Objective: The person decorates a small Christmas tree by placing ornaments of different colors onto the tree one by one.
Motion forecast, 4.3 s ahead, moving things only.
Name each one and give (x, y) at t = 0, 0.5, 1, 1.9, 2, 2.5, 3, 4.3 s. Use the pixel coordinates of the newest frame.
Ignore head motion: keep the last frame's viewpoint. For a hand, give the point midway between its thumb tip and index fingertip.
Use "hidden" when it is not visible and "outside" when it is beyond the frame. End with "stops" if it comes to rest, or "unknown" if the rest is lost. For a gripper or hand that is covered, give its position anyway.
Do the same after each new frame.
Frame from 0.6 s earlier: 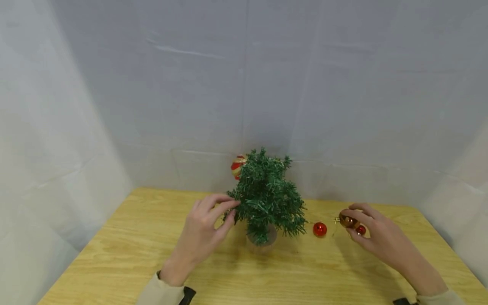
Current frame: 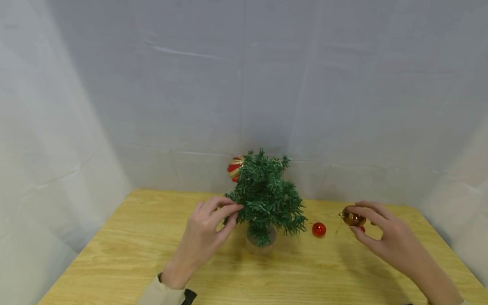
copper ball ornament: (353, 216) (349, 222) (337, 228) (317, 224) (314, 224) (301, 222) (292, 226) (303, 244)
left hand: (234, 211) (234, 211) (234, 210) (235, 210) (236, 211) (250, 226) (266, 234) (261, 230)
right hand: (342, 220) (336, 225) (325, 230) (305, 226) (303, 226) (291, 225) (281, 228) (283, 240)

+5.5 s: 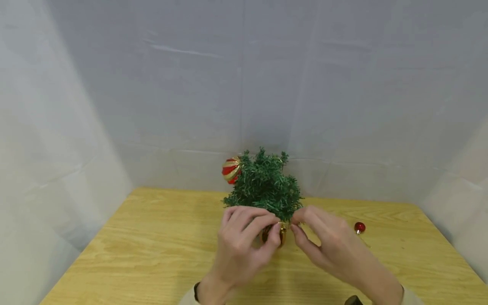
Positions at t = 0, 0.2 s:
copper ball ornament: (274, 236) (283, 239)
right hand: (284, 226) (278, 218)

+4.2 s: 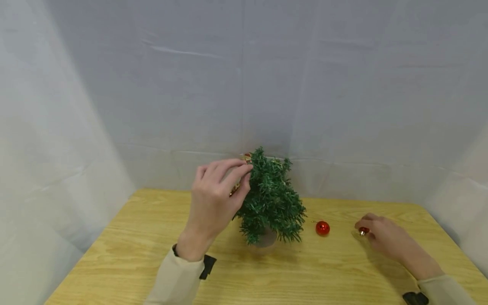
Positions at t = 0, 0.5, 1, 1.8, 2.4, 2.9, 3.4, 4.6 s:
small dark red ball ornament: (364, 230) (364, 229) (365, 221) (365, 217) (364, 214) (361, 213) stops
right hand: (350, 230) (353, 235) (346, 222) (346, 221) (341, 218) (337, 219) (333, 217) (321, 222)

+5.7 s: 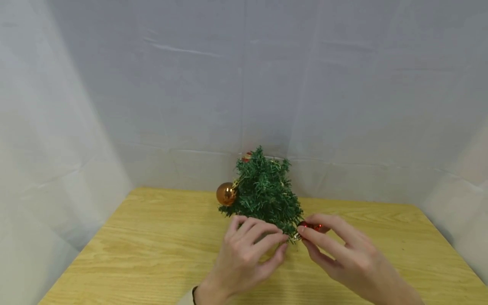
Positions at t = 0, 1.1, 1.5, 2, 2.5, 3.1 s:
small dark red ball ornament: (307, 230) (309, 245) (307, 247) (274, 247) (274, 233) (268, 225)
left hand: (280, 238) (267, 230) (269, 232) (266, 229) (258, 216) (256, 203)
right hand: (294, 237) (285, 240) (280, 242) (284, 234) (275, 217) (273, 205)

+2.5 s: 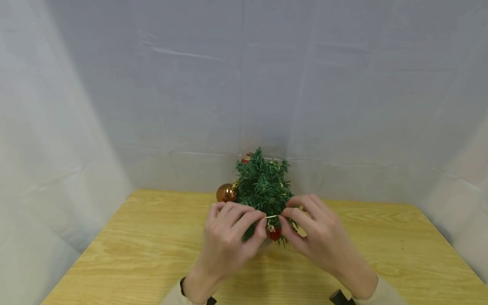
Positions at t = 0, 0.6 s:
left hand: (258, 216) (256, 204)
right hand: (274, 217) (272, 205)

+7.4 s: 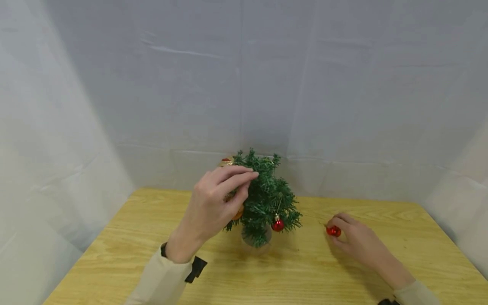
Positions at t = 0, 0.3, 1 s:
bright red ball ornament: (333, 230) (331, 226) (326, 221)

